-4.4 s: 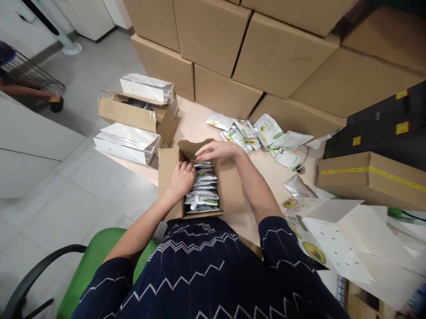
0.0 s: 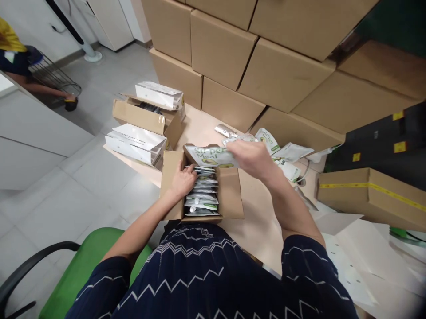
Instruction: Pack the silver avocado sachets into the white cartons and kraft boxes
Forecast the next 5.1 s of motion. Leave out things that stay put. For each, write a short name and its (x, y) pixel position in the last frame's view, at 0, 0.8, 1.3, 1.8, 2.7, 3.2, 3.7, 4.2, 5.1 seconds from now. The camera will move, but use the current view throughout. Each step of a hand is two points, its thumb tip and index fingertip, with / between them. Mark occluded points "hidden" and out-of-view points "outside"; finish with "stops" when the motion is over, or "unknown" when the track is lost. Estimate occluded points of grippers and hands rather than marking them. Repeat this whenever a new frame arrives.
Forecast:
kraft box with yellow tape: (202, 188) (202, 188) (202, 188) (204, 184) (213, 175) (211, 183) (212, 182) (214, 182) (214, 179)
silver avocado sachet: (213, 156) (199, 165) (200, 163) (202, 163) (202, 163) (202, 163) hidden hidden hidden
left hand: (197, 175)/(195, 176) (197, 175)/(195, 176) (198, 174)/(196, 175) (191, 182)/(194, 176) (184, 155)/(181, 158) (175, 198)/(175, 197) unknown
right hand: (230, 149)/(225, 151) (202, 163)/(201, 162) (202, 163)/(200, 163) (219, 148)/(218, 144) (248, 159)/(251, 166) (250, 185)/(246, 182) (238, 171)/(238, 162) (235, 166)/(230, 148) (242, 175)/(236, 166)

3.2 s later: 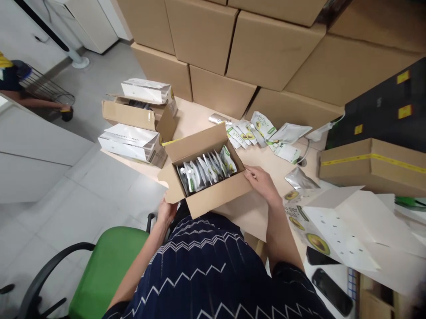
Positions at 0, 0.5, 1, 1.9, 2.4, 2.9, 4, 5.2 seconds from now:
kraft box with yellow tape: (207, 172) (208, 172) (209, 171) (209, 168) (209, 167) (197, 128) (191, 108) (191, 108)
white avocado carton: (329, 229) (329, 229) (329, 229) (329, 229) (329, 229) (329, 229) (346, 224) (210, 170)
right hand: (246, 170)/(242, 167) (233, 158)/(233, 149) (229, 153)/(224, 136) (237, 161)/(231, 153) (233, 167)/(229, 153) (199, 150)/(211, 140) (318, 216)/(309, 215) (243, 181)/(241, 169)

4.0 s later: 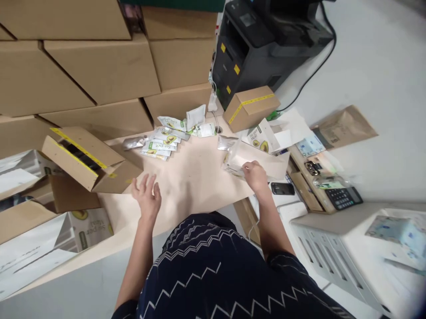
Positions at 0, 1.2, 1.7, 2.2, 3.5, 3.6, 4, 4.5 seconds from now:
white avocado carton: (256, 161) (156, 204) (159, 198) (153, 199) (163, 193) (163, 193) (163, 195) (165, 191)
silver avocado sachet: (227, 144) (227, 144) (231, 144) (224, 154) (179, 200) (178, 202) (181, 204) (182, 204)
left hand: (159, 184)/(157, 175) (180, 229)/(168, 210) (178, 223)/(172, 214) (178, 224)/(174, 213) (174, 220)/(171, 217) (174, 220)/(170, 216) (174, 218)/(171, 207) (173, 216)/(175, 213)
right hand: (244, 168)/(241, 170) (189, 187)/(181, 178) (218, 146)/(226, 141) (214, 159)/(217, 151) (183, 201)/(180, 206) (184, 203)/(183, 207) (185, 204)/(185, 210) (180, 173)/(172, 174)

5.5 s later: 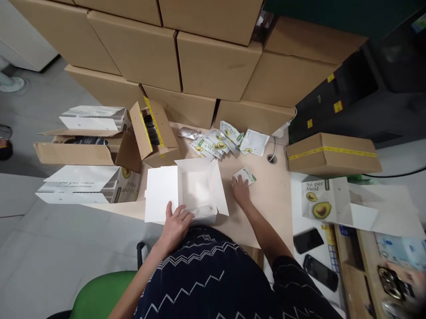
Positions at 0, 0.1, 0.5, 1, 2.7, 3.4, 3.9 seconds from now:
silver avocado sachet: (244, 177) (240, 183) (242, 175) (194, 208) (200, 209) (205, 209) hidden
silver avocado sachet: (254, 143) (254, 143) (254, 143) (254, 143) (254, 148) (237, 180) (206, 175)
left hand: (190, 218)/(194, 217) (191, 219)/(194, 216) (193, 220)/(195, 217) (192, 220)/(194, 217) (186, 219)/(196, 207) stops
right hand: (230, 186)/(233, 178) (230, 191)/(229, 184) (263, 191)/(260, 176) (195, 208)/(194, 206) (239, 149)/(248, 143) (244, 189)/(238, 181) (227, 190)/(219, 184)

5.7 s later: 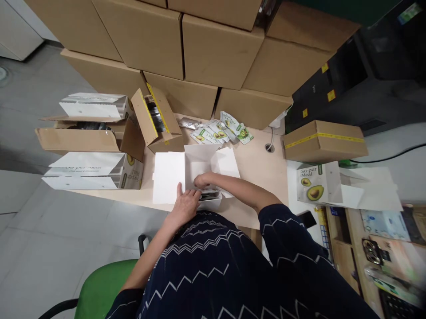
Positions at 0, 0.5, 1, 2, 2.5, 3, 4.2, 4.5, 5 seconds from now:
silver avocado sachet: (232, 123) (232, 125) (238, 119) (198, 183) (203, 186) (208, 189) hidden hidden hidden
silver avocado sachet: hidden hidden hidden (241, 134) (241, 134) (241, 134) (247, 169) (253, 173) (261, 158)
right hand: (196, 191)/(197, 191) (241, 124)/(243, 122) (241, 120)/(238, 122) (205, 186)/(204, 187) unknown

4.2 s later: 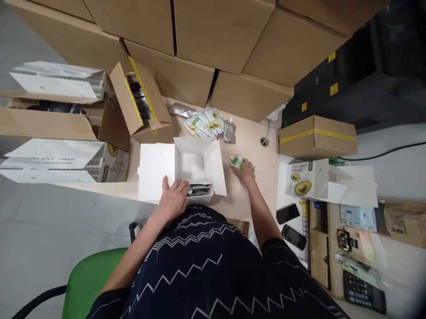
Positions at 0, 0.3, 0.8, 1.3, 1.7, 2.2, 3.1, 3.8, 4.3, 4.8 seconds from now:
silver avocado sachet: (240, 163) (245, 167) (256, 155) (188, 174) (193, 179) (202, 183) (201, 178) (202, 179) hidden hidden
silver avocado sachet: (230, 131) (230, 131) (230, 131) (230, 131) (230, 131) (230, 131) (227, 130) (213, 147) (190, 167) (198, 174)
left hand: (188, 197)/(192, 187) (189, 197)/(192, 187) (189, 197)/(191, 189) (189, 198)/(191, 189) (190, 198)/(191, 188) (193, 183)/(196, 168) (194, 183)/(197, 174) (195, 183)/(198, 174) (195, 183)/(198, 175) (196, 179)/(192, 177)
right hand: (232, 165)/(244, 158) (231, 166)/(237, 161) (263, 163)/(262, 152) (194, 171)/(186, 172) (193, 178)/(189, 178) (199, 181)/(197, 181) (224, 127)/(222, 123) (224, 146)/(220, 138) (195, 174)/(191, 175) (196, 173)/(193, 174)

